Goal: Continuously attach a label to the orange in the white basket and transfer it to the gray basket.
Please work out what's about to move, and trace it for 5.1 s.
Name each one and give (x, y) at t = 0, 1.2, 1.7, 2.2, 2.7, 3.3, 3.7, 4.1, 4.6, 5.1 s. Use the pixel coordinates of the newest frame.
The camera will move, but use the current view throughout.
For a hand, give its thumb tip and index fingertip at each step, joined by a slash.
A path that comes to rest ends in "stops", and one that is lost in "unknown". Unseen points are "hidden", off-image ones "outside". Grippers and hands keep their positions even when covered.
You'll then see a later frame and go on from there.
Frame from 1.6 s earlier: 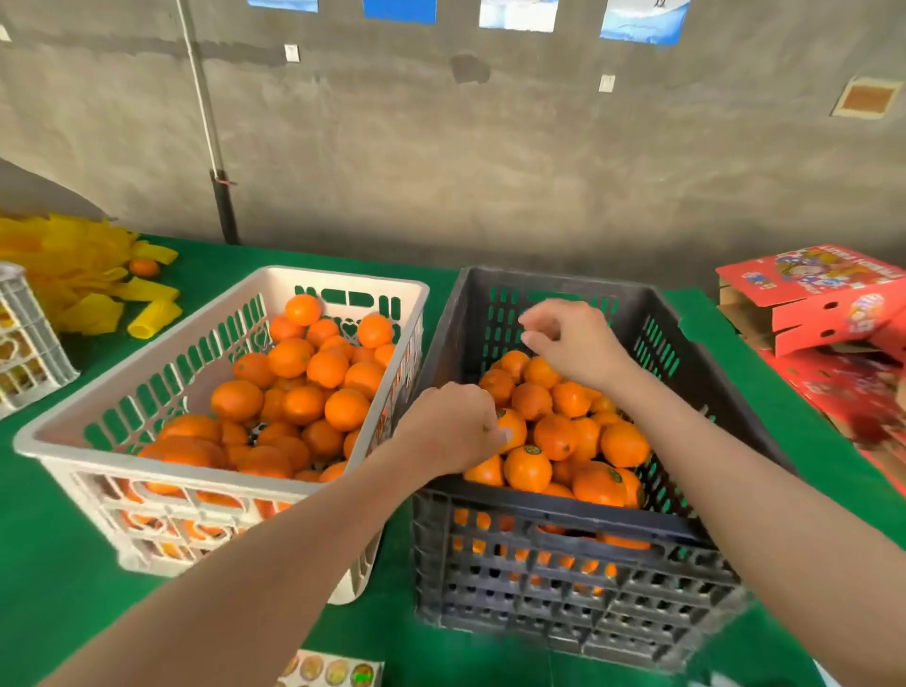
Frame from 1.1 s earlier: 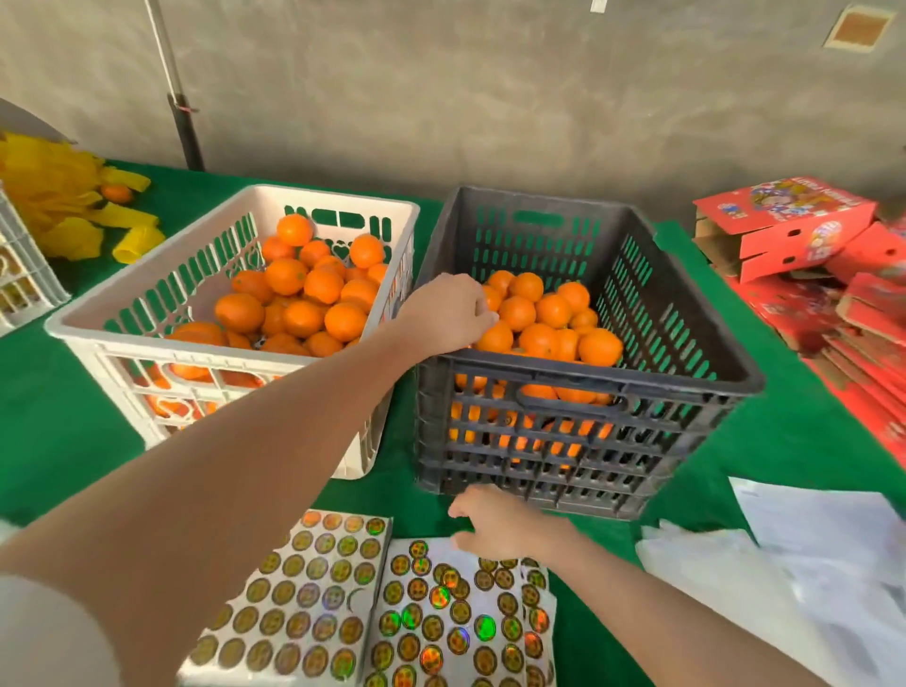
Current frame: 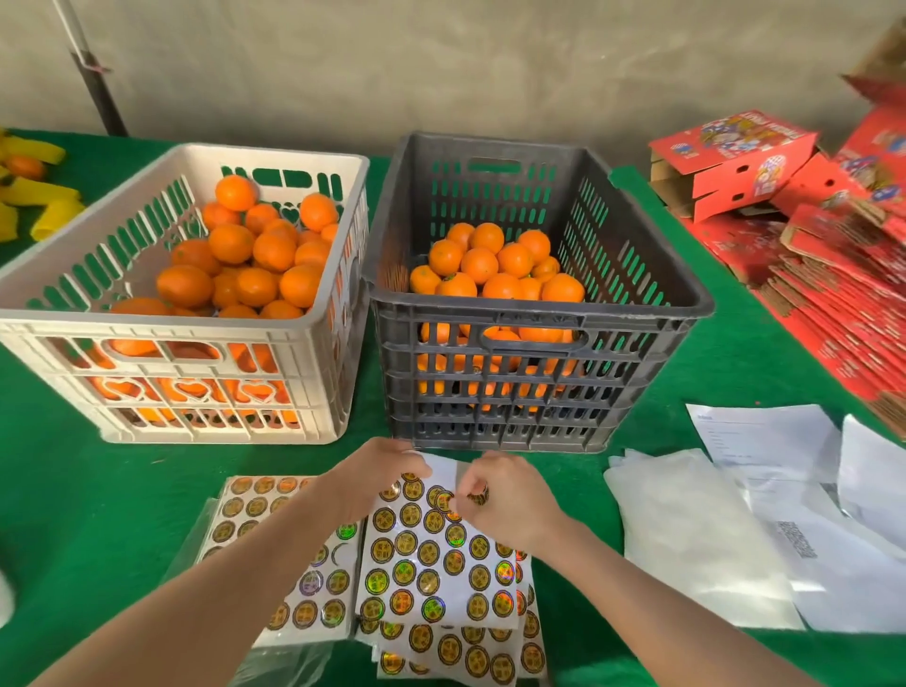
sheet of round stickers: (442, 545) (439, 517) stops
orange: hidden hidden (245, 335) (252, 237) (291, 220) (317, 269) (447, 176) (519, 217) (498, 233) (498, 233)
round shiny sticker: (456, 503) hidden hidden (295, 159) (290, 203) (321, 255) (463, 154) (516, 205) hidden hidden
left hand: (421, 475)/(427, 479) (216, 243)/(230, 237) (243, 341)/(234, 320) (247, 251)/(242, 210) (252, 169)/(308, 185) (316, 250)/(336, 232) (379, 232)/(396, 229) (456, 279)/(436, 266) (462, 261)/(431, 261) (442, 253)/(439, 261)
right hand: (450, 496)/(455, 504) (292, 215)/(267, 158) (287, 265)/(260, 208) (294, 173)/(299, 164) (292, 201)/(296, 207) (286, 265)/(313, 183) (426, 198)/(444, 119) (514, 217)/(531, 187) (493, 166)/(504, 148) (420, 467)/(431, 461)

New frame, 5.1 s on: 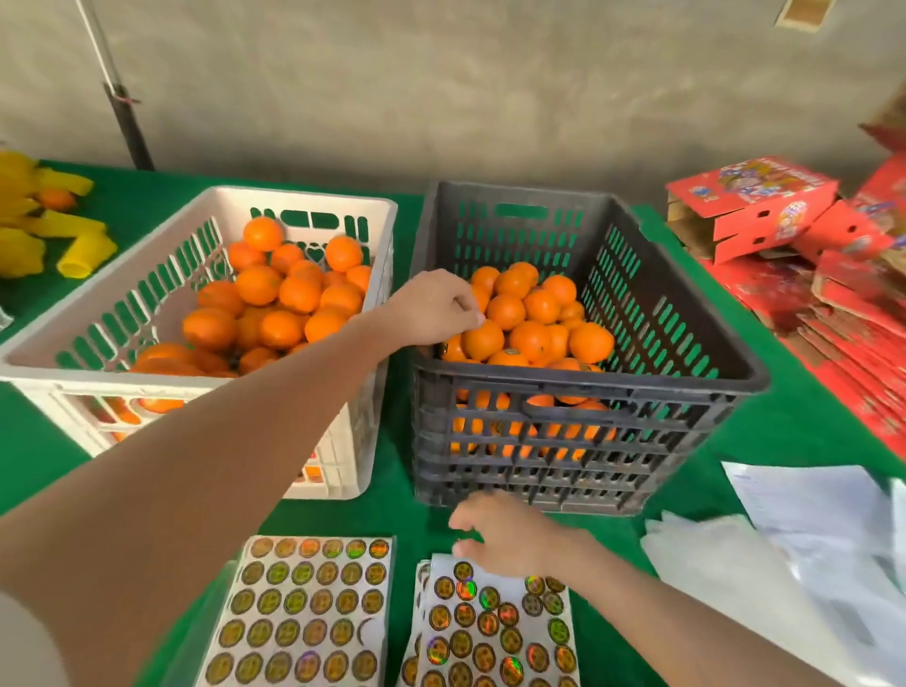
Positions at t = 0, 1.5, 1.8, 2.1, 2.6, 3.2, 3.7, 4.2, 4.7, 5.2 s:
sheet of round stickers: (495, 630) (487, 642) (480, 631) (481, 633) (478, 594) stops
orange: (210, 327) (210, 327) (210, 327) (210, 327) (210, 327) (216, 293) (273, 273) (298, 251) (338, 280) (373, 293)
round shiny sticker: hidden (484, 549) (482, 546) (487, 525) hidden hidden (327, 223) (310, 148) (386, 216) (382, 286)
left hand: (481, 312)/(476, 319) (493, 541)/(484, 544) (475, 565)/(483, 524) (464, 563)/(461, 509) (275, 383)/(281, 366) (221, 338)/(224, 320) (279, 298)/(265, 239) (254, 201)/(308, 223) (304, 227)/(335, 228) (350, 242)/(392, 243)
right hand: (454, 538)/(463, 528) (488, 543)/(492, 553) (490, 538)/(488, 554) (494, 517)/(497, 532) (352, 295)/(325, 225) (313, 308)/(282, 223) (325, 239)/(325, 219) (268, 262)/(309, 167) (387, 221)/(375, 216) (382, 277)/(396, 288)

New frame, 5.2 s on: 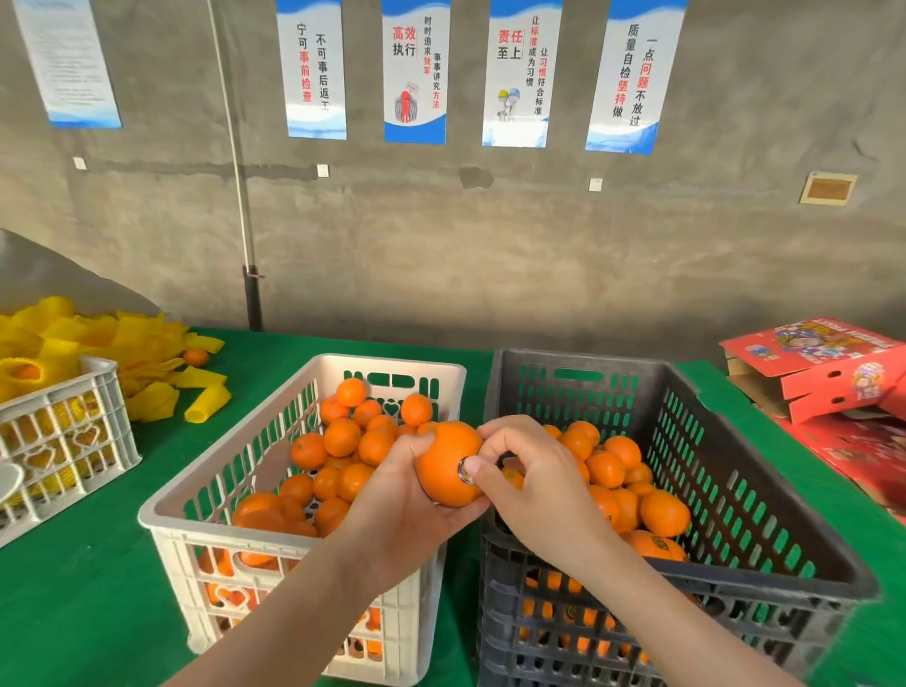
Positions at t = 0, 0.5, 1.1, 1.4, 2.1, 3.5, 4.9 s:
orange: (450, 463) (479, 464) (535, 426) (514, 439) stops
round shiny sticker: (466, 469) (500, 463) (538, 413) hidden hidden hidden hidden
left hand: (443, 433)/(472, 427) (471, 428)/(501, 428) (561, 520)/(524, 517) (565, 512)/(527, 515) (548, 487)/(538, 501) outside (367, 486)/(354, 478)
right hand: (465, 461)/(477, 471) (459, 509)/(484, 414) (531, 439)/(553, 404) (544, 441)/(548, 407) outside outside (405, 450)/(395, 384)

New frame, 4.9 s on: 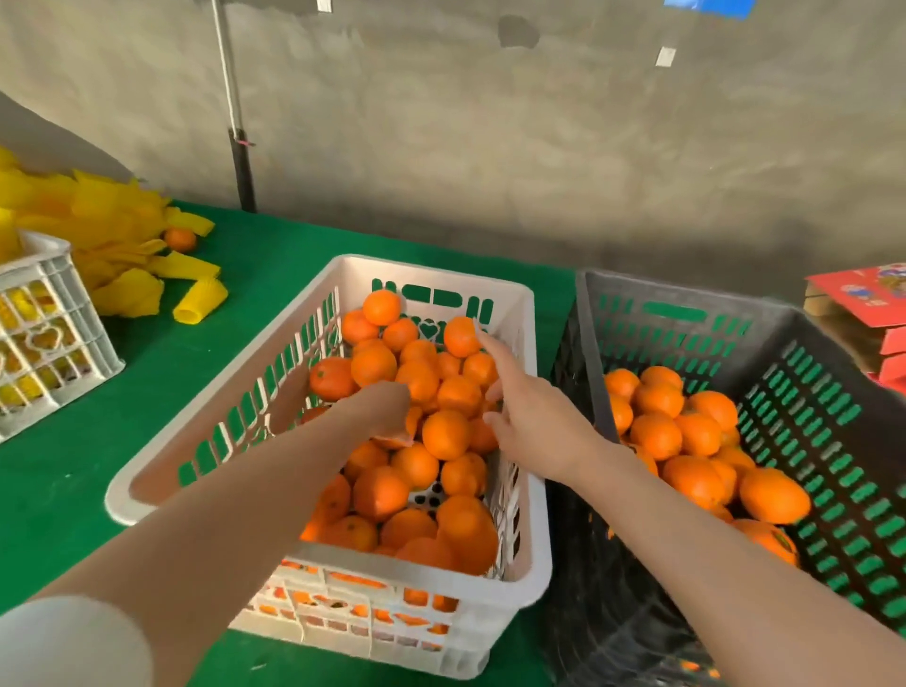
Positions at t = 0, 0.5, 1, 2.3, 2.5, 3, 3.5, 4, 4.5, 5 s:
orange: (395, 424) (427, 357) (482, 411) (746, 431) (724, 452) (700, 432) stops
round shiny sticker: hidden (509, 335) (549, 446) (872, 460) (769, 462) hidden hidden hidden hidden hidden
left hand: (412, 436)/(395, 424) (434, 400)/(426, 337) (499, 366)/(515, 369) (764, 471)/(759, 487) (749, 539)/(714, 539) (748, 530)/(708, 535) (814, 544)/(766, 539) outside outside outside
right hand: (481, 411)/(474, 320) (502, 359)/(510, 336) (548, 425)/(557, 445) (809, 513)/(857, 417) (795, 519)/(757, 443) outside/(898, 395) outside outside outside outside

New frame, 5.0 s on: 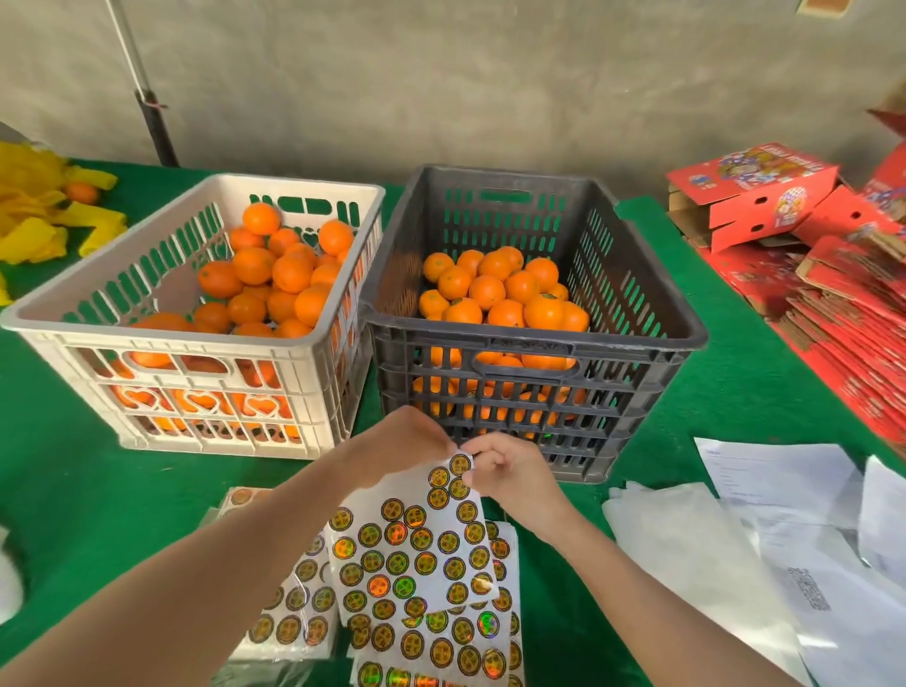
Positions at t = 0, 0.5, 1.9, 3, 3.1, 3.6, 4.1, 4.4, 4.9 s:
sheet of round stickers: (411, 543) (416, 550) (421, 513) stops
orange: (253, 265) (253, 265) (253, 265) (253, 230) (252, 225) (298, 249) (346, 279) (415, 263) (558, 281)
round shiny sticker: (460, 463) (466, 472) hidden (298, 203) (298, 196) (293, 238) (343, 270) (429, 248) (553, 268)
left hand: (442, 451)/(438, 461) (456, 461)/(452, 466) (163, 244)/(188, 228) (241, 216)/(239, 200) (226, 202)/(244, 198) (273, 198)/(313, 210) (330, 233)/(357, 236) (378, 211)/(426, 243) (467, 305)/(457, 314)
right hand: (462, 475)/(457, 456) (475, 472)/(471, 470) (298, 250)/(267, 192) (304, 212)/(297, 199) (299, 193)/(296, 193) (290, 230)/(293, 237) (328, 253)/(376, 183) (391, 289)/(411, 201) (562, 287)/(553, 252)

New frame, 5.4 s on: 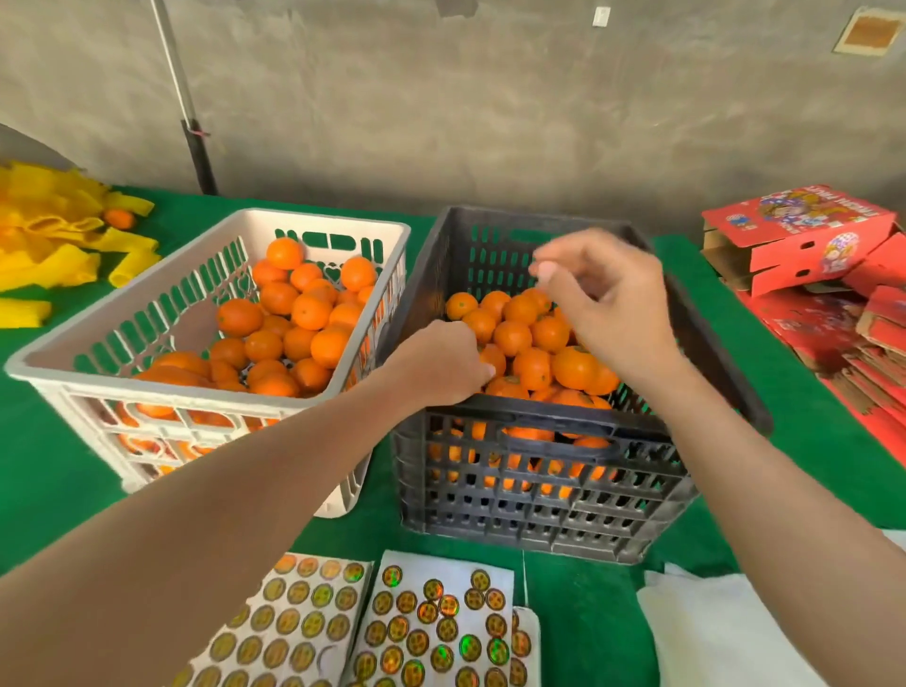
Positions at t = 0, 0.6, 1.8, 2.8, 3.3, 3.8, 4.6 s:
sheet of round stickers: (436, 626) (435, 654) (441, 675) hidden hidden hidden hidden
orange: (331, 347) (331, 347) (331, 347) (331, 347) (332, 328) (333, 308) (405, 337)
round shiny sticker: hidden hidden (502, 586) hidden hidden (339, 243) (387, 345)
left hand: (489, 359)/(462, 367) (484, 350)/(477, 361) (482, 615)/(500, 564) (212, 295)/(238, 281) unknown
right hand: (543, 261)/(535, 255) (482, 577)/(515, 596) (507, 586)/(502, 592) (321, 302)/(282, 230) (337, 298)/(327, 224) (343, 243)/(339, 241) (389, 336)/(390, 346)

